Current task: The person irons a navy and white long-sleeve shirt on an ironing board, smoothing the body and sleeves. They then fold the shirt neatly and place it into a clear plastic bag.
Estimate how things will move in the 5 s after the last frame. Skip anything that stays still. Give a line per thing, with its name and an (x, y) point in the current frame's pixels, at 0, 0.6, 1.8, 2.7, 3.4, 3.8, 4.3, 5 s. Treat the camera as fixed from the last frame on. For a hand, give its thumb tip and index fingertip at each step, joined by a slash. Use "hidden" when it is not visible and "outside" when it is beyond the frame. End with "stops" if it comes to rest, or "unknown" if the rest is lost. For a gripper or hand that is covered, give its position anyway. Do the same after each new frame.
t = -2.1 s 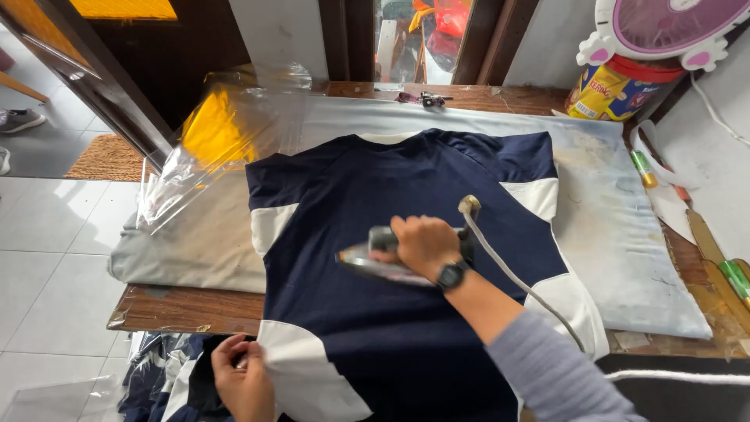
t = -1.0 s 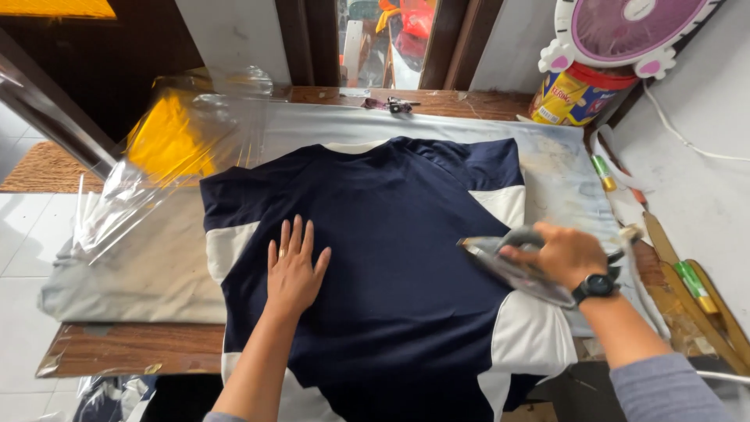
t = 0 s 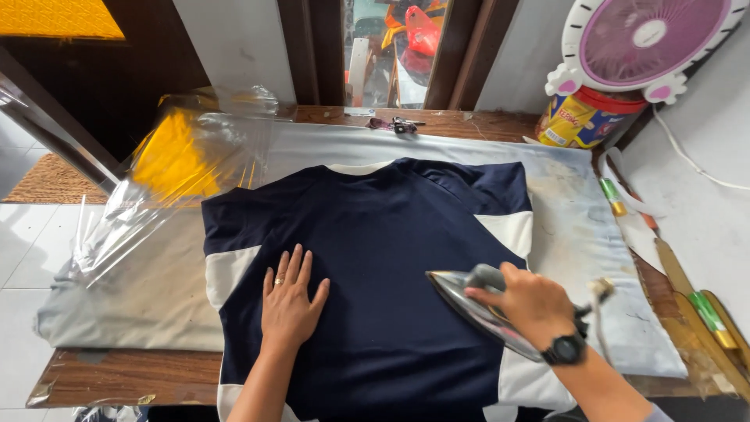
grey electric iron: (492, 305) (638, 286) (605, 278) (421, 229) (302, 274) (341, 302) (553, 288) (340, 316)
navy and white shirt: (375, 287) (386, 302) (397, 279) (388, 275) (397, 278) stops
left hand: (327, 282)/(308, 251) (243, 313)/(216, 309) (244, 261)/(228, 250) (253, 286)/(246, 290) (245, 290)/(235, 291) (244, 292)/(236, 289) (256, 301)/(246, 287) (273, 405)/(245, 397)
right hand: (469, 295)/(512, 288) (547, 240)/(567, 237) (599, 231)/(638, 247) (390, 214)/(426, 200) (286, 281)/(306, 245) (305, 295)/(342, 278) (528, 248)/(570, 267) (310, 331)/(344, 293)

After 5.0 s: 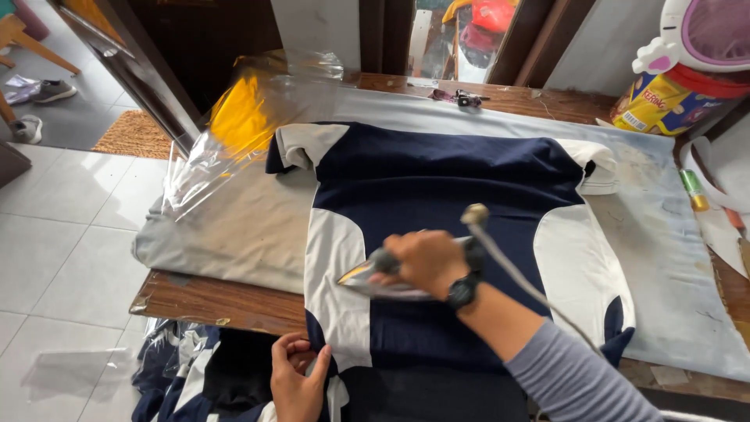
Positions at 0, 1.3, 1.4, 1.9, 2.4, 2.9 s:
grey electric iron: (398, 274) (583, 314) (576, 287) (566, 304) (668, 257) (716, 274)
left hand: (327, 348)/(303, 338) (414, 252)/(394, 223) (414, 254)/(394, 223) (412, 255)/(394, 223) (266, 256)/(232, 274) (264, 251)/(201, 273)
right hand: (369, 285)/(401, 255) (533, 314)/(574, 295) (525, 280)/(566, 267) (523, 298)/(556, 276) (656, 219)/(719, 225) (622, 359)/(605, 325)

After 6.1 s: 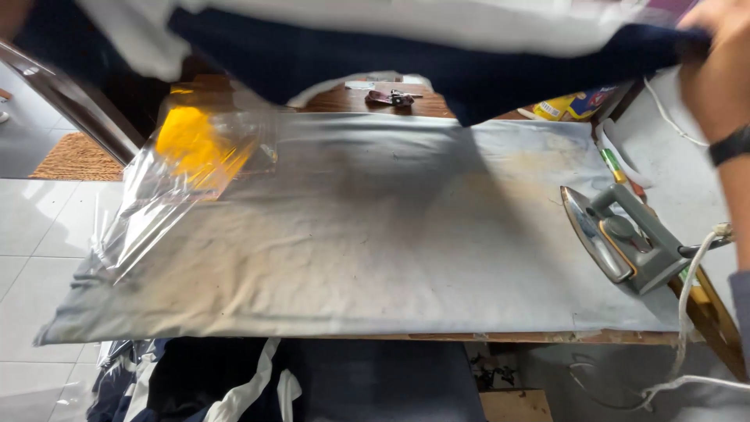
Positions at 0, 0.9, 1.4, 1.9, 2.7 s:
navy and white shirt: (375, 47) (378, 214) (384, 213) (355, 138) (382, 233)
left hand: (98, 66)/(123, 37) (179, 154)/(159, 111) (199, 252)/(198, 266) (53, 102)/(61, 107) (152, 273)/(151, 272)
right hand: (676, 69)/(661, 59) (580, 236)/(583, 225) (558, 261)/(566, 236) (623, 133)/(629, 115) (582, 241)/(569, 233)

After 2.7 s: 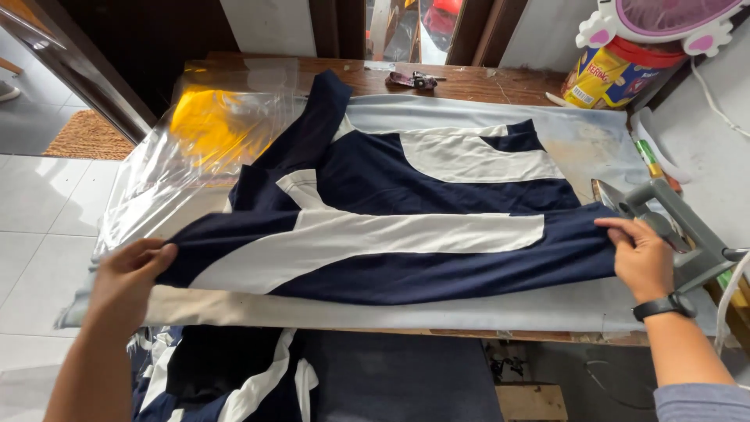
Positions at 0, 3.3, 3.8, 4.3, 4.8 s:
grey electric iron: (656, 223) (371, 273) (323, 289) (291, 312) (432, 254)
navy and white shirt: (404, 217) (388, 213) (396, 209) (393, 212) (395, 216)
left hand: (173, 251)/(172, 250) outside (187, 322)/(172, 320) (176, 325)/(160, 324) (238, 283)/(243, 274)
right hand: (611, 230)/(597, 222) (359, 278)/(397, 250) (319, 291)/(353, 259) (278, 307)/(307, 272) (410, 250)/(448, 234)

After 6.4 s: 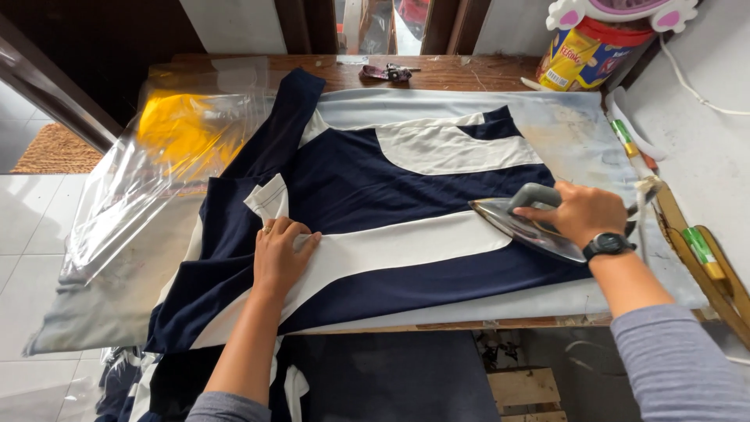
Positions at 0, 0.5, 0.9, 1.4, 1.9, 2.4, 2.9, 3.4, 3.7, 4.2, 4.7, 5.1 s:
grey electric iron: (537, 223) (540, 225) (517, 226) (386, 266) (314, 281) (529, 243) (449, 197) (376, 201) (406, 148) (588, 171) stops
left hand: (318, 236)/(310, 234) (320, 237)/(311, 231) (309, 242)/(303, 234) (179, 332)/(149, 329) (160, 340)/(141, 329) (295, 278)/(296, 259) (352, 266)/(346, 235) (333, 257)/(313, 226) (332, 256)/(312, 227) (335, 256)/(317, 229) (262, 234)/(252, 221) (229, 217)/(217, 212)
right hand: (515, 222)/(562, 212) (524, 229)/(568, 213) (501, 229)/(548, 214) (369, 272)/(406, 244) (292, 297)/(331, 263) (504, 234)/(549, 231) (439, 191)/(474, 176) (365, 204)/(391, 175) (386, 135)/(425, 129) (578, 150)/(630, 156) (425, 265)/(419, 229) (298, 233)/(292, 215)

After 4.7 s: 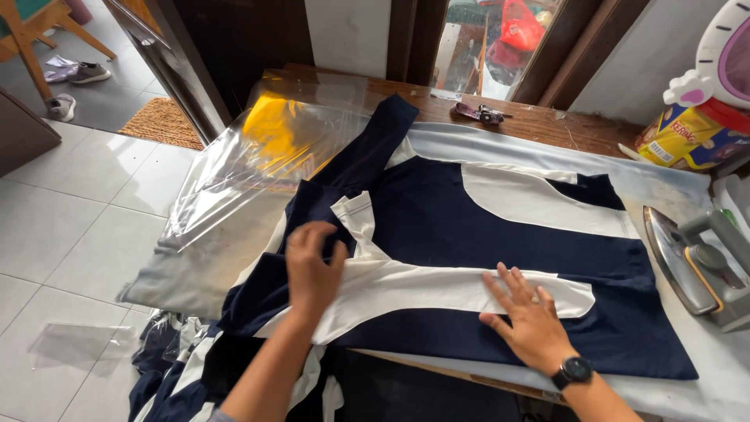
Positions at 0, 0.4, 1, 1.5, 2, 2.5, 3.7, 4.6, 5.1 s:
navy and white shirt: (445, 249) (444, 250) (442, 251) (450, 248) (442, 253) (447, 256) (444, 273) (439, 266) (443, 275)
left hand: (338, 245)/(333, 231) (302, 218)/(293, 211) (298, 164)/(295, 163) (259, 249)/(249, 240) (247, 305)/(238, 299) (232, 300)/(224, 301) (245, 307)/(232, 292) (286, 257)/(328, 272) (281, 268)/(276, 263)
right hand: (487, 314)/(486, 275) (370, 251)/(368, 232) (392, 201)/(387, 176) (389, 219)/(397, 198) (397, 319)/(404, 284) (435, 308)/(450, 275) (602, 323)/(648, 315) (373, 242)/(357, 238) (393, 343)/(399, 339)

